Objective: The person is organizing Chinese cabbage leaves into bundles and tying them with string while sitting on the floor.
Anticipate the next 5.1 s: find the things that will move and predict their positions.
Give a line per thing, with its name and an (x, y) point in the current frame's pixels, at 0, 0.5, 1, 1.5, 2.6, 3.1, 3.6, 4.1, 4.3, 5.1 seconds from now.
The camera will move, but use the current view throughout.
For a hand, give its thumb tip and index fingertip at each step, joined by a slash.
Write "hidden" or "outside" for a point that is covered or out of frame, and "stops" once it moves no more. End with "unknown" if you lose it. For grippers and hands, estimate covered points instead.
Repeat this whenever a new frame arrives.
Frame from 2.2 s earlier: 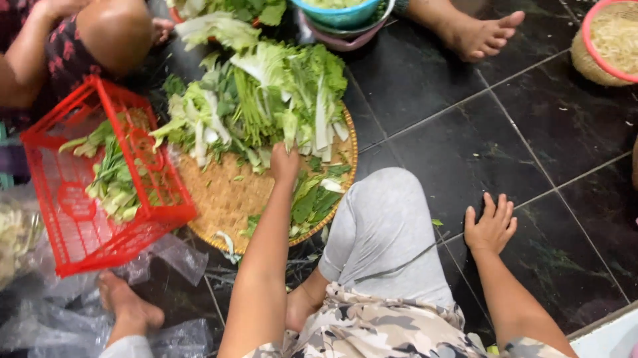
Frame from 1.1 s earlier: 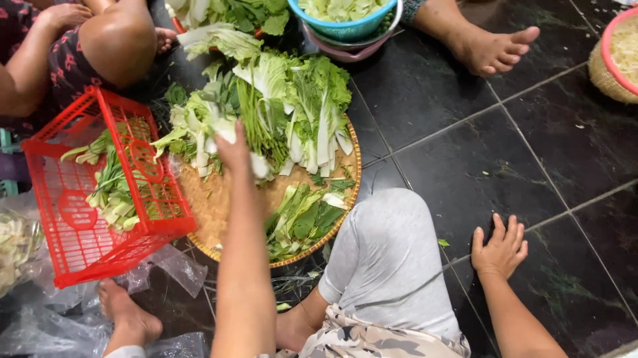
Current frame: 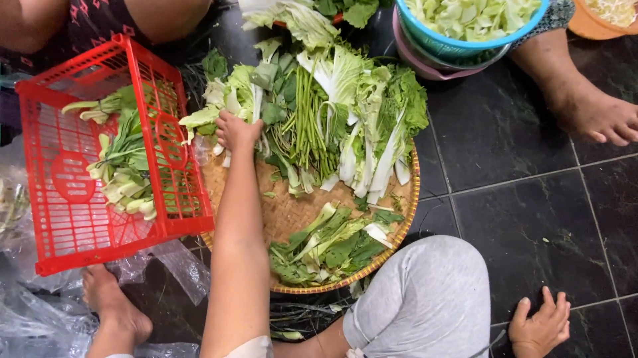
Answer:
bunch of Chinese cabbage leaves: (231, 104) (233, 90) (221, 88) (181, 89) (334, 267) (321, 258) (323, 302) (329, 246) (345, 256) (386, 101)
wilted green leaf scrap: hidden hidden hidden hidden (369, 345) outside (406, 313) hidden hidden hidden
left hand: (261, 121)/(224, 114) (245, 113)/(227, 114) (234, 118)/(217, 111) (167, 158)/(170, 131) (309, 328)/(323, 285) (301, 321)/(318, 280) outside/(335, 334) (372, 312)/(364, 275) (361, 330)/(349, 280) (333, 297)/(320, 305)
right hand: (526, 299)/(548, 289) (526, 296)/(548, 287) (527, 297)/(548, 288) (525, 302)/(547, 291) (371, 356)/(377, 318) outside (450, 343)/(462, 327) (386, 310)/(352, 294) (349, 318)/(348, 291) (375, 126)/(380, 108)

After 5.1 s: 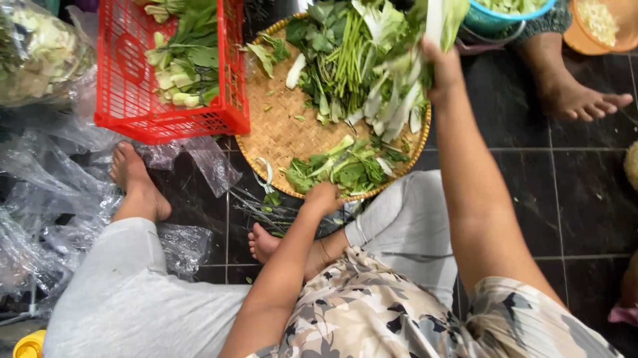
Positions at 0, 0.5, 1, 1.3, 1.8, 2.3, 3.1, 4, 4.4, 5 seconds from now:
bunch of Chinese cabbage leaves: (431, 35) (433, 66) (422, 65) (426, 63) (422, 68) (419, 64) (415, 75) stops
left hand: (346, 202)/(334, 207) (340, 198)/(327, 201) (385, 85)/(384, 54) (380, 97)/(377, 106) (335, 174)/(322, 169) (306, 168)/(298, 168) (302, 167)/(300, 167) (303, 174)/(304, 172) stops
right hand: (422, 45)/(425, 38) (441, 63)/(432, 75) (419, 83)/(408, 94) (434, 58)/(428, 67) (407, 89)/(431, 91) (416, 90)/(434, 70) (401, 73)/(416, 57) (386, 33)/(398, 26) (370, 65)/(403, 47) outside

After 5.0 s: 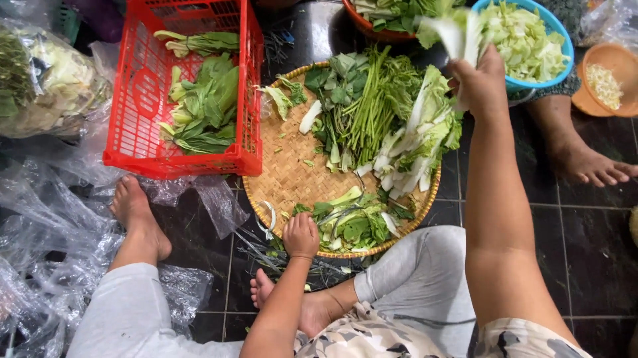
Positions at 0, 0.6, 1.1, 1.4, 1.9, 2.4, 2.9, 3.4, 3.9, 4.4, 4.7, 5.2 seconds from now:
small cabbage leaf: (310, 116) (310, 116) (310, 116) (310, 116) (336, 159) (366, 209) (497, 277) (446, 304) (443, 303) (432, 306) stops
bundle of long cabbage leaves: hidden hidden hidden hidden hidden hidden hidden hidden hidden (455, 164) (445, 130) (437, 119)
left hand: (310, 219)/(311, 218) (309, 219)/(308, 218) (312, 217)/(314, 216) (314, 218)/(314, 216) (313, 218)/(315, 216) (317, 218)/(315, 214) (333, 220)/(322, 208) (415, 315)/(412, 308) (412, 315)/(410, 306) (421, 316)/(407, 309) (427, 323)/(409, 315) (429, 321)/(409, 309)
right hand: (451, 65)/(465, 52) (381, 149)/(396, 149) (280, 110)/(278, 92) (310, 90)/(299, 73) (308, 109)/(309, 103) (366, 215)/(368, 194) (517, 284)/(524, 271) (449, 345)/(444, 340) (452, 347)/(446, 339) (465, 247)/(466, 241) (416, 147)/(440, 152) (424, 159)/(440, 143)

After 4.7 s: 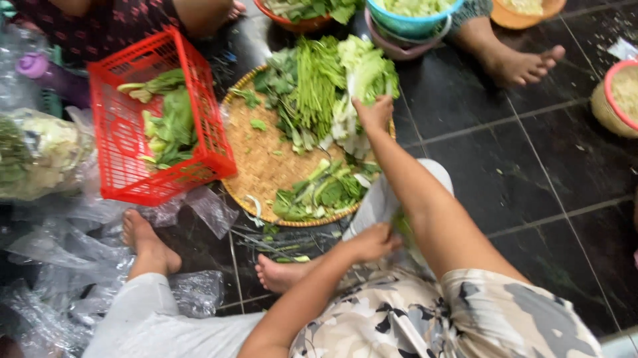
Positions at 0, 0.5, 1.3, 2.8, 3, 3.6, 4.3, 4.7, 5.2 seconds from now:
bundle of long cabbage leaves: (367, 75) (365, 72) (376, 65) (409, 173) (415, 205) (423, 212) (435, 210) (452, 209) (448, 210)
thin dark tying string: (455, 231) (455, 231) (455, 231) (455, 231) (455, 231) (463, 237) (471, 243) (494, 244) (482, 250)
left hand: (403, 242)/(390, 244) (401, 238)/(387, 238) (396, 236)/(384, 237) (391, 235)/(388, 234) (395, 235)/(392, 235) (411, 232)/(406, 228) (428, 232)/(427, 231) (452, 242)/(453, 240) (442, 243)/(445, 231)
right hand: (354, 100)/(377, 99) (373, 112)/(383, 94) (381, 71)/(391, 64) (423, 209)/(433, 180) (418, 243)/(446, 216) (433, 237)/(441, 228) (438, 232)/(444, 229) (439, 232)/(441, 227) (435, 237)/(433, 238)

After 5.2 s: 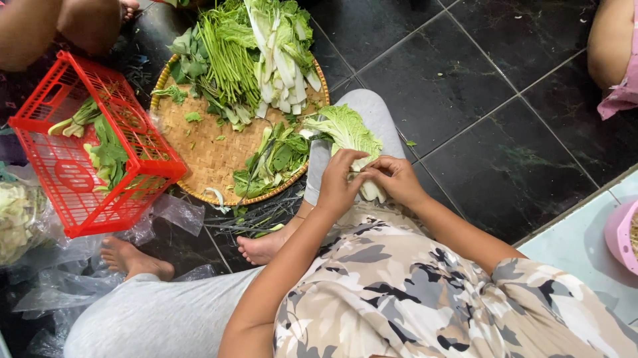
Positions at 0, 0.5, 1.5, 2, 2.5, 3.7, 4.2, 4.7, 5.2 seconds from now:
left hand: (370, 173)/(369, 161) (358, 177)/(358, 175) (357, 172)/(358, 170) (352, 172)/(352, 170) (354, 180)/(353, 175) (365, 177)/(365, 174) (363, 175)/(364, 172) (362, 171)/(363, 168) (345, 167)/(343, 166)
right hand: (365, 170)/(365, 172) (359, 161)/(362, 167) (362, 180)/(360, 172) (361, 171)/(364, 171) (368, 171)/(375, 169) (366, 176)/(375, 164) (362, 181)/(366, 174) (358, 174)/(365, 178) (368, 172)/(369, 171)

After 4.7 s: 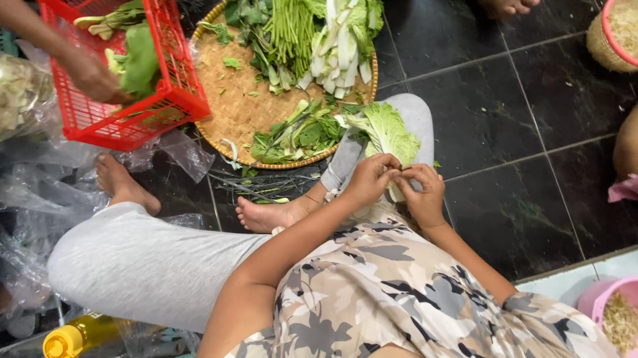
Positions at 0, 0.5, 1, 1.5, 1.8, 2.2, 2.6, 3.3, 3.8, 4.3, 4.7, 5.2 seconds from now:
bundle of long cabbage leaves: (389, 141) (392, 145) (390, 142) (320, 32) (122, 54) (109, 51) (137, 75) stops
thin dark tying string: (396, 171) (391, 173) (390, 172) (329, 80) (157, 54) (125, 63) (149, 78) hidden hidden hidden hidden hidden
thin dark tying string: hidden hidden hidden hidden hidden hidden (285, 119) (300, 124) (244, 170) (272, 148) (346, 148) (375, 174)
left hand: (399, 171)/(401, 169) (378, 163)/(377, 161) (392, 180)/(374, 156) (328, 89)/(302, 65) (156, 56)/(128, 63) (118, 65)/(117, 66) (207, 83)/(207, 84) (299, 140)/(296, 139) (240, 195)/(231, 187) (266, 163)/(264, 159) (342, 149)/(343, 148) (235, 204)/(230, 198)
right hand: (394, 172)/(399, 178) (403, 175)/(404, 174) (399, 170)/(399, 166) (402, 160)/(397, 153) (395, 159)/(405, 141) (392, 156)/(402, 143) (390, 155)/(399, 142) (391, 160)/(402, 148) (390, 160)/(401, 148) (391, 160)/(401, 149) (351, 157)/(353, 138) (368, 175)/(370, 177)

